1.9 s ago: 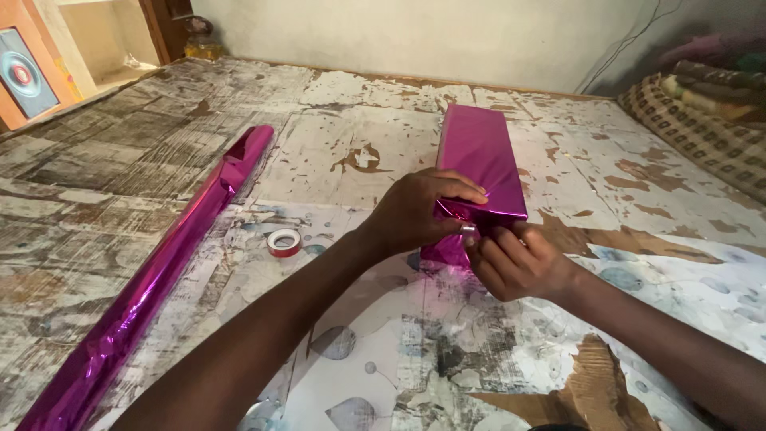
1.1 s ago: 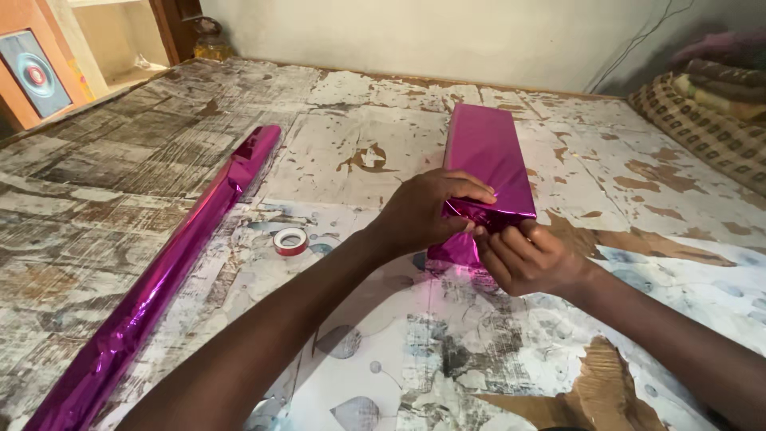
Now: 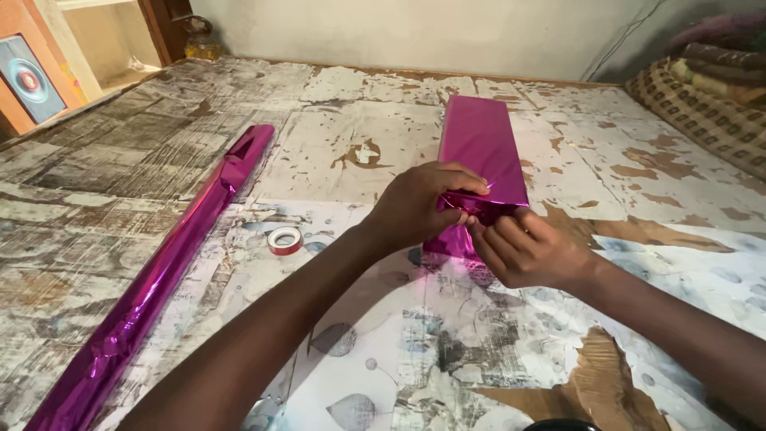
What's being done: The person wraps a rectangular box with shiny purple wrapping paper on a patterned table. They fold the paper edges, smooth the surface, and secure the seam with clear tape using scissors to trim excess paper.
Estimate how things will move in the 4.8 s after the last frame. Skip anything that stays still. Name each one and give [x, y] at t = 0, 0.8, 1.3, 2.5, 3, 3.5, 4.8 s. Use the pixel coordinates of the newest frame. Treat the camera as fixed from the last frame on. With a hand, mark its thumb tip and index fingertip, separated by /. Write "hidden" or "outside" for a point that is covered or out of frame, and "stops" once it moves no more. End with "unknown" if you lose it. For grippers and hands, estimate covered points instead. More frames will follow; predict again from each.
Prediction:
box wrapped in shiny purple paper: [480, 168] [484, 169] [483, 170] [478, 165] [482, 163] [484, 167] [497, 214]
left hand: [467, 220]/[483, 191] [468, 216]/[484, 190] [465, 226]/[486, 193] [467, 221]/[483, 186] [481, 216]/[485, 185] [473, 223]/[482, 182] [417, 200]/[403, 152]
right hand: [490, 231]/[477, 216] [494, 235]/[479, 215] [491, 239]/[478, 217] [474, 201]/[491, 181] [484, 214]/[483, 174] [488, 200]/[490, 175] [581, 165]/[583, 161]

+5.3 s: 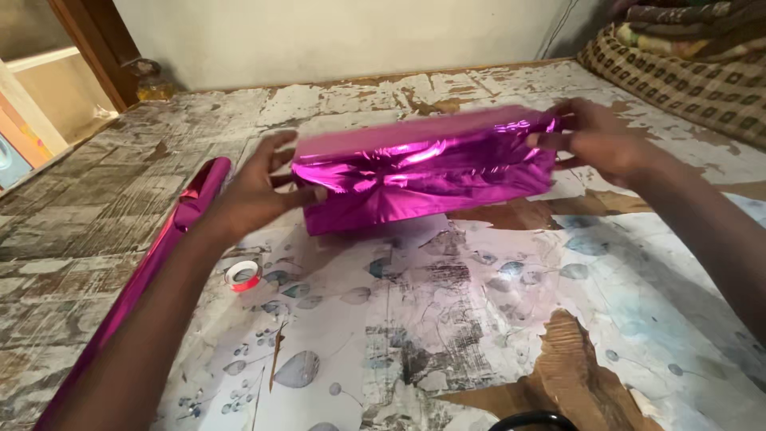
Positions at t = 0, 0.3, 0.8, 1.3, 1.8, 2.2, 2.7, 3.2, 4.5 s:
box wrapped in shiny purple paper: [426, 170] [416, 160] [425, 195] [416, 173] [417, 180] [419, 192] [412, 199] [422, 188] [424, 160]
left hand: [322, 191]/[298, 133] [305, 163]/[293, 152] [303, 222]/[289, 193] [311, 174]/[317, 189] [315, 163]/[300, 170] [301, 154]/[290, 180] [310, 175]/[290, 171] [264, 147]/[261, 173] [286, 147]/[309, 193]
right hand: [529, 138]/[535, 122] [520, 140]/[529, 131] [545, 123]/[545, 136] [524, 137]/[522, 129] [521, 134]/[536, 135] [525, 133]/[542, 137] [500, 154]/[525, 133] [528, 124]/[526, 154] [543, 114]/[527, 132]

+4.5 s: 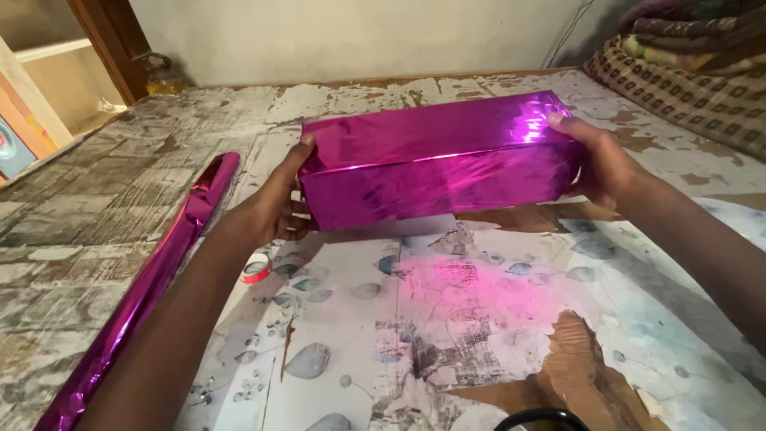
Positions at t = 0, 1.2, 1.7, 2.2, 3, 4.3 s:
box wrapped in shiny purple paper: [438, 160] [439, 166] [439, 188] [432, 192] [422, 196] [421, 188]
left hand: [303, 142]/[321, 190] [335, 245]/[326, 231] [314, 263]/[313, 227] [257, 241]/[230, 250] [347, 243]/[373, 174] [368, 241]/[371, 167]
right hand: [558, 118]/[539, 137] [539, 199]/[555, 117] [540, 209]/[561, 125] [541, 186]/[557, 161] [523, 213]/[513, 163] [519, 218]/[520, 161]

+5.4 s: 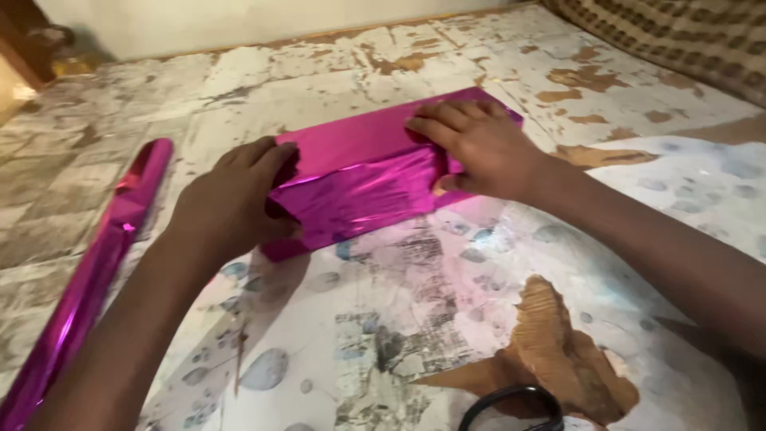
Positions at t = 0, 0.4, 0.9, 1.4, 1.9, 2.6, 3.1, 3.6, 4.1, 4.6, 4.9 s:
black scissors: [500, 413] [500, 413] [500, 413] [500, 413] [500, 413] [500, 413] [445, 385] [394, 358] [406, 265] [417, 227] [411, 231]
left hand: [293, 230]/[293, 149] [165, 201]/[151, 98] [130, 257]/[93, 251] [197, 152]/[181, 145] [252, 166]/[243, 174] [228, 183]/[196, 141] [314, 185]/[290, 119] [316, 200]/[312, 157] [308, 209]/[305, 163] [298, 210]/[305, 159] [298, 210]/[308, 160]
right hand: [438, 196]/[411, 122] [443, 198]/[416, 136] [445, 188]/[427, 136] [454, 143]/[453, 89] [470, 127]/[500, 86] [484, 106]/[519, 92] [415, 418]/[377, 391] [409, 376]/[401, 349] [408, 295]/[362, 261] [434, 259]/[378, 224] [414, 264]/[376, 227]

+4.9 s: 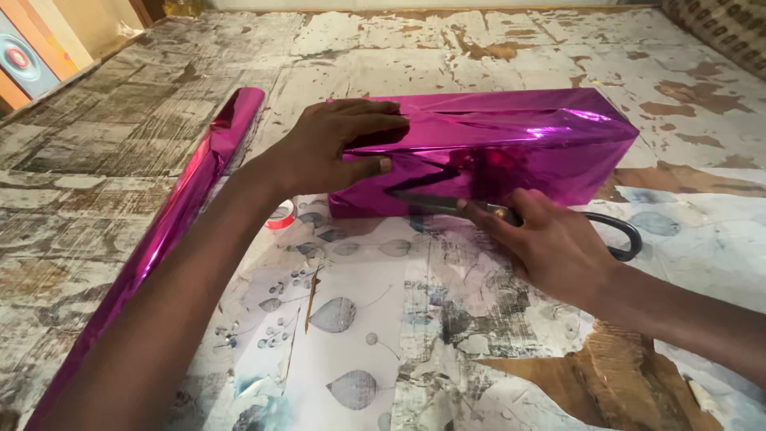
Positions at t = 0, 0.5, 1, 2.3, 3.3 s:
black scissors: [498, 213] [502, 214] [498, 215] [498, 212] [484, 257]
left hand: [389, 170]/[405, 122] [388, 171]/[403, 124] [387, 171]/[402, 124] [385, 170]/[402, 122] [337, 208]/[386, 102]
right hand: [488, 248]/[459, 203] [489, 245]/[461, 204] [503, 244]/[460, 199] [510, 232]/[472, 202] [510, 199]/[501, 204]

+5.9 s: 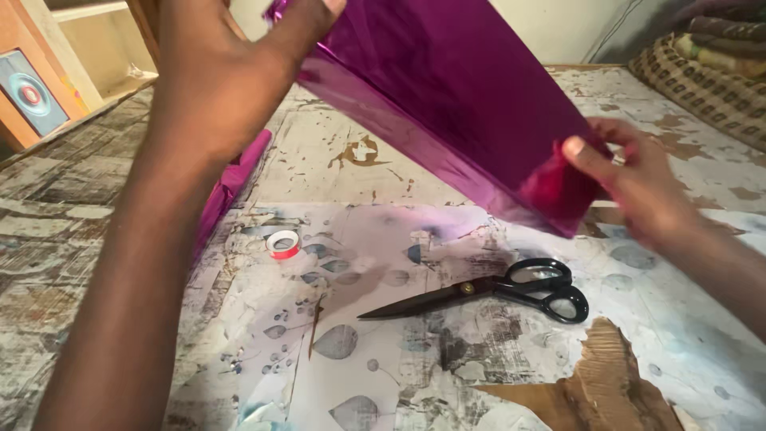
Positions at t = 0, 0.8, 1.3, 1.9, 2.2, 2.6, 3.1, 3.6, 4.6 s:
box wrapped in shiny purple paper: [449, 102] [455, 207] [445, 207] [438, 214] [435, 216] [442, 223] [414, 219] [417, 231] [417, 231]
black scissors: [479, 289] [479, 289] [479, 289] [479, 289] [479, 289] [479, 289] [479, 289] [479, 289] [474, 318]
small red and white tape roll: [283, 244] [283, 244] [283, 244] [277, 249] [272, 240] [255, 229] [354, 143] [378, 205] [368, 197]
left hand: [333, 6]/outside [348, 168]/[327, 192] [315, 168]/[306, 190] [264, 265]/[255, 253] [267, 261]/[266, 244] [270, 231]/[266, 223] [350, 164]/[362, 120] [389, 165]/[380, 157] [374, 217]/[394, 180]
right hand: [579, 146]/[578, 139] [582, 142]/[580, 160] [550, 168]/[559, 159] [542, 178]/[552, 163] [545, 188]/[550, 156] [545, 217]/[562, 159] [520, 240]/[535, 171] [531, 252]/[545, 230] [493, 342]/[479, 302]

